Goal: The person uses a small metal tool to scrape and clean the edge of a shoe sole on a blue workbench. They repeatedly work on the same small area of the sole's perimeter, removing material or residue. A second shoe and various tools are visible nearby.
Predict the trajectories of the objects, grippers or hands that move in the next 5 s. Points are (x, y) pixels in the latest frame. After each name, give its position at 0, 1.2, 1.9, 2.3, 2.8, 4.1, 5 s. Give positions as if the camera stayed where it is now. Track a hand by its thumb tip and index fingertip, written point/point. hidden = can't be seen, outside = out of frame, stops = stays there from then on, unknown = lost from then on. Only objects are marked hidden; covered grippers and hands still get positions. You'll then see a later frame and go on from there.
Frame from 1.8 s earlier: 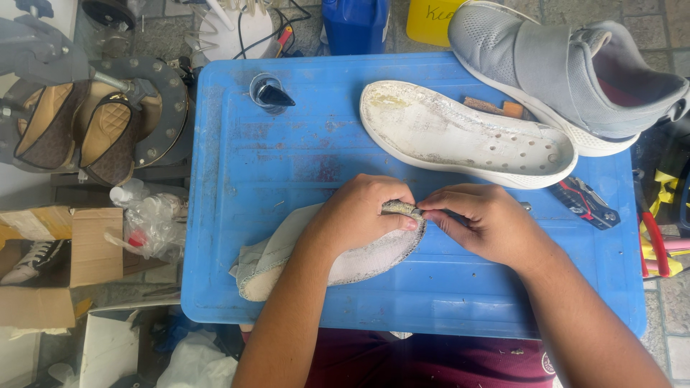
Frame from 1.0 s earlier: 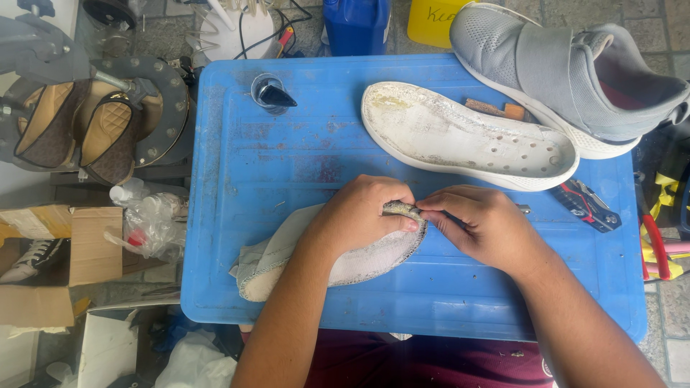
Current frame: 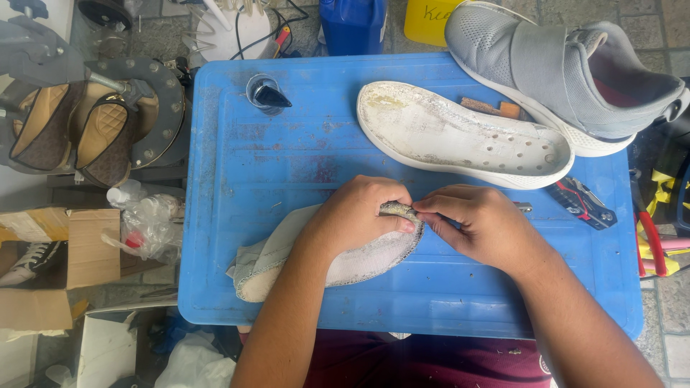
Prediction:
slim metal utility knife: (466, 214) (461, 219) (473, 198) (479, 198) (469, 237) (502, 210) (446, 211)
left hand: (410, 228)/(408, 209) (414, 231)/(410, 209) (413, 228)/(415, 202) (410, 214)/(409, 210) (542, 367)/(545, 366) (475, 256)/(477, 220) (400, 208)/(403, 185)
right hand: (426, 223)/(421, 210) (425, 221)/(422, 212) (446, 200)/(442, 185) (468, 175)/(465, 160) (454, 226)/(445, 248) (477, 185)/(477, 185) (427, 217)/(429, 191)

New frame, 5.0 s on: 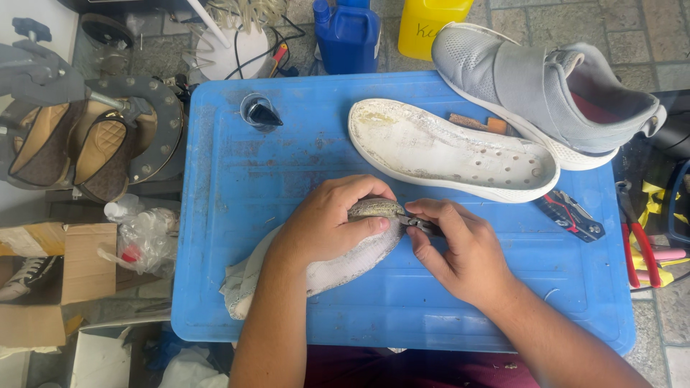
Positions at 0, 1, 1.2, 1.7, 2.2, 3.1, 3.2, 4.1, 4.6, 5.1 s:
grey shoe upper without sole: (319, 265) (318, 266) (317, 267) (318, 268) (318, 267) (316, 267) (316, 266) (317, 253) (318, 250) (326, 245)
slim metal utility knife: (431, 227) (438, 229) (454, 217) (436, 233) (442, 228) (440, 228) (441, 227) (459, 213) (447, 227) (408, 272)
left hand: (386, 225)/(389, 201) (389, 225)/(390, 201) (389, 227)/(391, 203) (390, 225)/(390, 202) (389, 225)/(389, 201) (389, 225)/(390, 203) (389, 225)/(390, 203) (339, 275)/(320, 214) (337, 257)/(312, 230) (353, 245)/(341, 240)
right hand: (412, 234)/(414, 208) (414, 226)/(406, 208) (435, 212)/(425, 193) (414, 232)/(407, 209) (418, 225)/(404, 208) (417, 229)/(406, 211) (418, 228)/(405, 212) (434, 213)/(423, 196) (421, 226)/(412, 210) (396, 257)/(392, 243)

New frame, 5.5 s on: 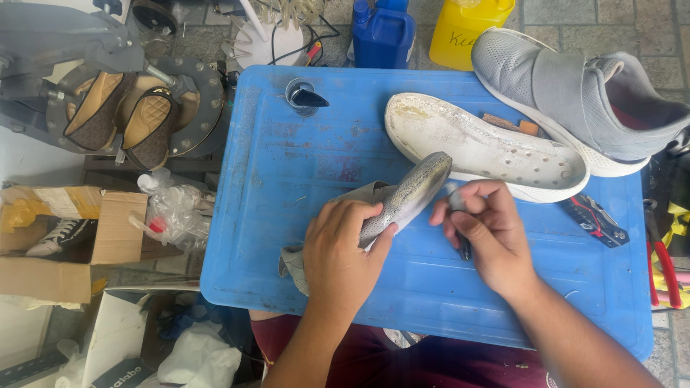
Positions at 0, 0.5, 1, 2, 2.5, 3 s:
slim metal utility knife: (461, 227) (458, 207) (447, 202) (425, 252) stops
right hand: (461, 215)/(461, 194) (466, 215)/(439, 178) (454, 216)/(443, 190) (421, 251)/(421, 252) (419, 253)/(424, 257) (421, 251)/(425, 256)

